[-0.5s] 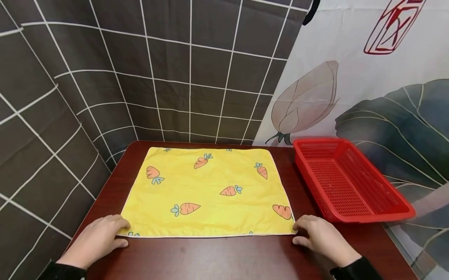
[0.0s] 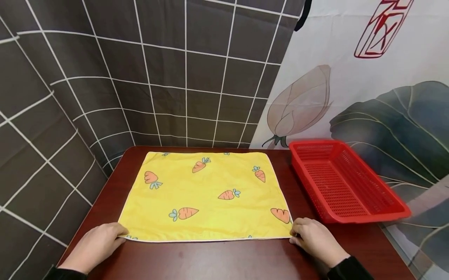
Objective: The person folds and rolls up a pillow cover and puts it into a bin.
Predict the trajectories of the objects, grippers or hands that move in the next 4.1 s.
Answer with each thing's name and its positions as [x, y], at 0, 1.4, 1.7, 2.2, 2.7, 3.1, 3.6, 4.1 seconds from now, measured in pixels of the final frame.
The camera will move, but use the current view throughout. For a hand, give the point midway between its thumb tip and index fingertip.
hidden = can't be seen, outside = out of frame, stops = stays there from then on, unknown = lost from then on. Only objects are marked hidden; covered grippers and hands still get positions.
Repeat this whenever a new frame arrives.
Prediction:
left hand: [129, 241] [127, 234] [127, 227] [126, 225] [124, 227] [122, 230] [121, 233] [121, 234]
right hand: [295, 240] [296, 236] [298, 231] [295, 231] [295, 231] [297, 233] [299, 236] [300, 240]

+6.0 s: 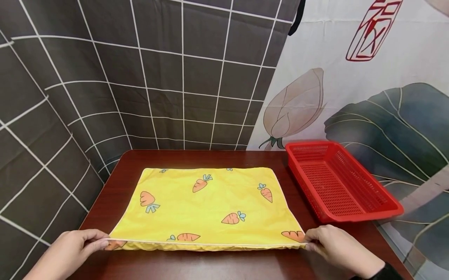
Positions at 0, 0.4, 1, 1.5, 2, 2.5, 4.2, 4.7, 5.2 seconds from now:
yellow carrot-print pillow cover: [208, 208] [207, 204] [209, 189] [209, 188] [209, 187] [210, 187] [207, 187] [204, 192] [197, 194]
left hand: [109, 243] [105, 224] [129, 169] [138, 167] [146, 170] [160, 202] [136, 190] [157, 197] [161, 197]
right hand: [310, 251] [312, 232] [297, 165] [280, 159] [273, 167] [271, 187] [274, 209] [268, 229] [258, 240]

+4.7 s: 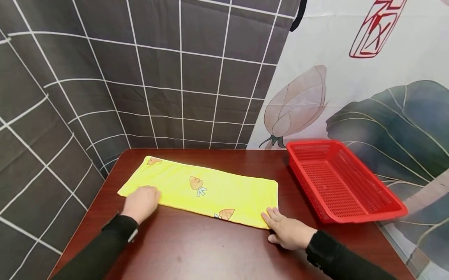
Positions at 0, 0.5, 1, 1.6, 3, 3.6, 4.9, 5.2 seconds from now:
yellow carrot-print pillow cover: [203, 192] [197, 195] [187, 194] [181, 196] stops
left hand: [156, 198] [159, 198] [147, 190] [145, 189] [233, 253] [226, 247] [224, 257] [223, 260]
right hand: [268, 230] [258, 241] [239, 259] [228, 260] [247, 220] [246, 219] stops

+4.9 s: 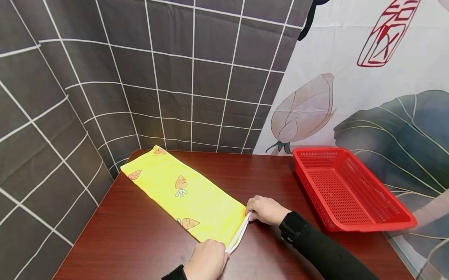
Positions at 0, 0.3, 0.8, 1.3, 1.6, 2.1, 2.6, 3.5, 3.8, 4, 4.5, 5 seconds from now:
left hand: [227, 258] [226, 261] [221, 261] [221, 258] [221, 254] [225, 261] [223, 256] [221, 249] [218, 248] [217, 248] [219, 258] [219, 257]
right hand: [251, 220] [250, 219] [249, 216] [248, 217] [247, 216] [245, 220] [247, 221] [244, 220] stops

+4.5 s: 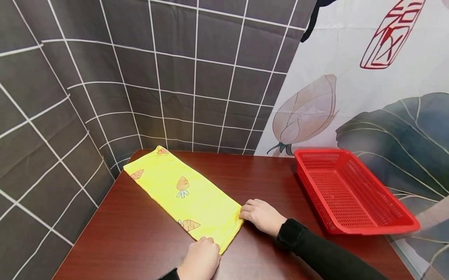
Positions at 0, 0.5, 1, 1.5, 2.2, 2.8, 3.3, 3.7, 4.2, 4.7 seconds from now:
yellow carrot-print pillow cover: [187, 196] [191, 198] [192, 198] [192, 200] [192, 199] [192, 199] [193, 199] [196, 202] stops
left hand: [220, 259] [220, 258] [216, 253] [220, 255] [221, 262] [222, 260] [222, 258] [224, 265] stops
right hand: [244, 220] [244, 218] [246, 218] [247, 216] [249, 221] [248, 219] [249, 221] [253, 224] [251, 223] [251, 220]

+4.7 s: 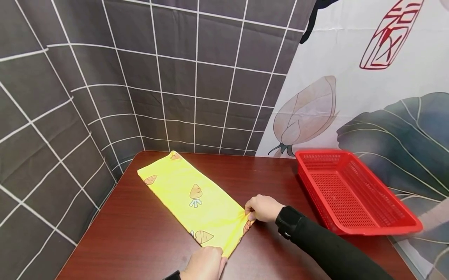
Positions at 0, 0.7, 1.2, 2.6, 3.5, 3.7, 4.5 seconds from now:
left hand: [225, 264] [222, 263] [224, 260] [221, 259] [221, 258] [222, 260] [218, 250]
right hand: [252, 220] [252, 219] [251, 218] [246, 221] [243, 218] stops

